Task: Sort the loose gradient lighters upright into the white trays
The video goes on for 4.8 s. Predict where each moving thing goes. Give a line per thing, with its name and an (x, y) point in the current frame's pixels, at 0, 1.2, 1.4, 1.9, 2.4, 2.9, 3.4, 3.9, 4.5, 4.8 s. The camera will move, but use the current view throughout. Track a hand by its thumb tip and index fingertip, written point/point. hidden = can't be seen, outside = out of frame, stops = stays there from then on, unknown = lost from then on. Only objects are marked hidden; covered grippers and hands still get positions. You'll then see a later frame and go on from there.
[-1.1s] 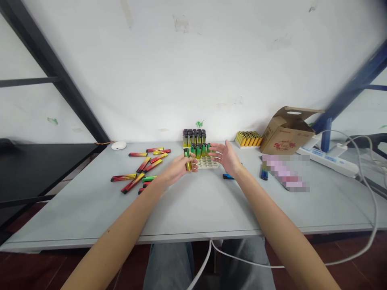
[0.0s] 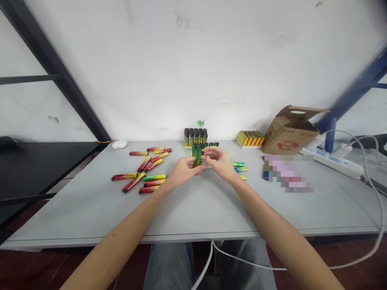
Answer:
green-yellow gradient lighter: (199, 156) (206, 150) stops
green-yellow gradient lighter: (155, 177) (155, 177) (155, 177) (155, 177) (165, 171) (173, 166) (180, 161) (179, 150) (185, 152) (185, 156)
left hand: (207, 166)/(205, 164) (192, 159)/(192, 160) (195, 163)/(195, 166) (195, 174)/(189, 172) (191, 169)/(184, 167) (188, 169)/(184, 157) (179, 165)/(179, 165) (185, 153)/(186, 152) (185, 145)/(189, 152) (183, 144)/(188, 156)
right hand: (203, 156)/(202, 152) (211, 154)/(208, 144) (211, 154)/(210, 143) (210, 155)/(210, 143) (211, 154)/(212, 142) (211, 153)/(215, 138) (212, 153)/(216, 139) (213, 152)/(216, 138) stops

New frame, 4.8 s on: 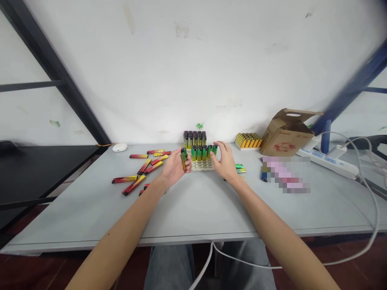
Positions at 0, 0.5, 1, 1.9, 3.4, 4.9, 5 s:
green-yellow gradient lighter: (184, 159) (187, 163) (188, 165) (191, 165) (208, 153) stops
left hand: (182, 147)/(187, 159) (187, 155)/(188, 162) (189, 158)/(191, 163) (189, 155)/(194, 164) (203, 166)/(202, 160) (186, 170)/(179, 161) (184, 168)/(178, 160)
right hand: (212, 153)/(213, 143) (247, 141)/(220, 134) (250, 139)/(222, 136) (242, 138)/(220, 140) (214, 148)/(215, 145) (228, 147)/(223, 141) (233, 146)/(228, 142)

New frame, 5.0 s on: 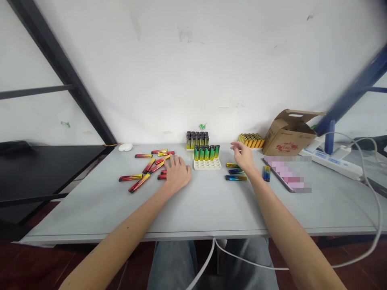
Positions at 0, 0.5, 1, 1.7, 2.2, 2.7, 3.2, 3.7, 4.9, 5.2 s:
green-yellow gradient lighter: (232, 165) (229, 163) (233, 148) (228, 148) (226, 153) (234, 152) (231, 153) (225, 157) (222, 155) (225, 150)
left hand: (187, 167)/(180, 159) (184, 162)/(182, 157) (186, 160)/(184, 159) stops
right hand: (234, 146)/(229, 142) (226, 168)/(227, 165) (238, 140)/(239, 142) (230, 152)/(226, 143) (227, 150)/(222, 153) (233, 142)/(237, 155) (229, 145)/(233, 155) (222, 151)/(225, 161) (222, 150)/(214, 153) (224, 148)/(219, 145)

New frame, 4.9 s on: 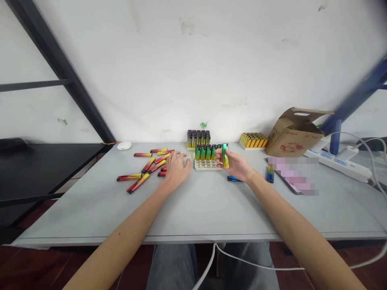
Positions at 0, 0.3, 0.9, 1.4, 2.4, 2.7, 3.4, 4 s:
green-yellow gradient lighter: (226, 155) (228, 150) (222, 153) (220, 152) stops
left hand: (187, 159)/(187, 157) (187, 159)/(187, 157) (187, 160)/(187, 157) (189, 162)/(190, 160) (194, 164)/(194, 161) (196, 167)/(198, 167) (197, 170)/(199, 170) (196, 168)/(197, 172)
right hand: (225, 150)/(217, 153) (228, 148)/(222, 145) (220, 155)/(223, 153) (223, 154)/(223, 147) (220, 164)/(223, 143) (218, 168)/(217, 159) (235, 146)/(224, 153) (225, 169)/(226, 161)

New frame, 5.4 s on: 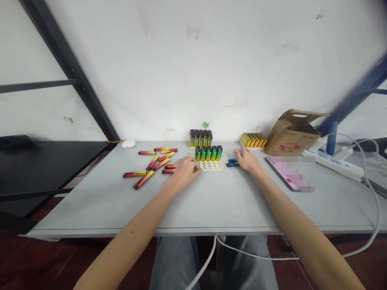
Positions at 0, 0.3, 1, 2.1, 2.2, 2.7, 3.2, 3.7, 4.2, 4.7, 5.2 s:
blue-yellow gradient lighter: hidden (233, 157) (231, 158) (232, 159) (233, 159) (240, 151) (232, 153) (218, 163) (208, 161) (189, 155) (195, 157)
left hand: (200, 170)/(197, 172) (200, 170)/(197, 172) (200, 169)/(197, 171) (188, 161)/(189, 163) (188, 161)/(189, 163) (189, 159)/(190, 162) (194, 157)/(195, 163) (214, 173)/(212, 165) (211, 170)/(209, 164) (191, 153)/(194, 155) (198, 154)/(200, 157)
right hand: (236, 151)/(240, 148) (234, 149)/(230, 146) (225, 162)/(225, 155) (229, 165)/(231, 164) (229, 164)/(230, 164) (240, 144)/(237, 147) (235, 146)/(226, 146) (217, 165)/(218, 160) (223, 154)/(218, 155) (226, 155)/(223, 157) (224, 163)/(226, 156)

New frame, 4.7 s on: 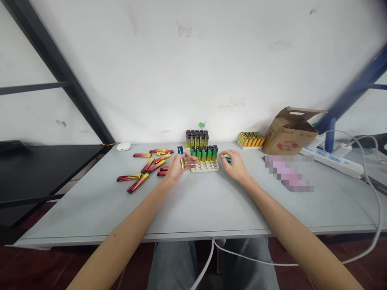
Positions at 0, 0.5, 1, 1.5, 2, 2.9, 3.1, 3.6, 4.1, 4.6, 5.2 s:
blue-yellow gradient lighter: (181, 157) (187, 158) (185, 161) (185, 162) (188, 163) (189, 156) (189, 155) (192, 158) stops
left hand: (186, 155)/(188, 156) (192, 156)/(195, 159) (185, 152)/(185, 163) (185, 155)/(187, 161) (187, 156)/(189, 164) (193, 154)/(193, 152) (193, 155)/(192, 152) (195, 160)/(194, 158) (192, 161)/(191, 153) stops
right hand: (222, 155)/(219, 157) (220, 163)/(222, 156) (220, 164)/(222, 157) (220, 164)/(222, 157) (220, 164)/(222, 156) (220, 164)/(222, 157) (220, 164)/(221, 157) (220, 164)/(221, 158) (220, 164)/(221, 157) (220, 164)/(221, 157) (229, 159)/(229, 158)

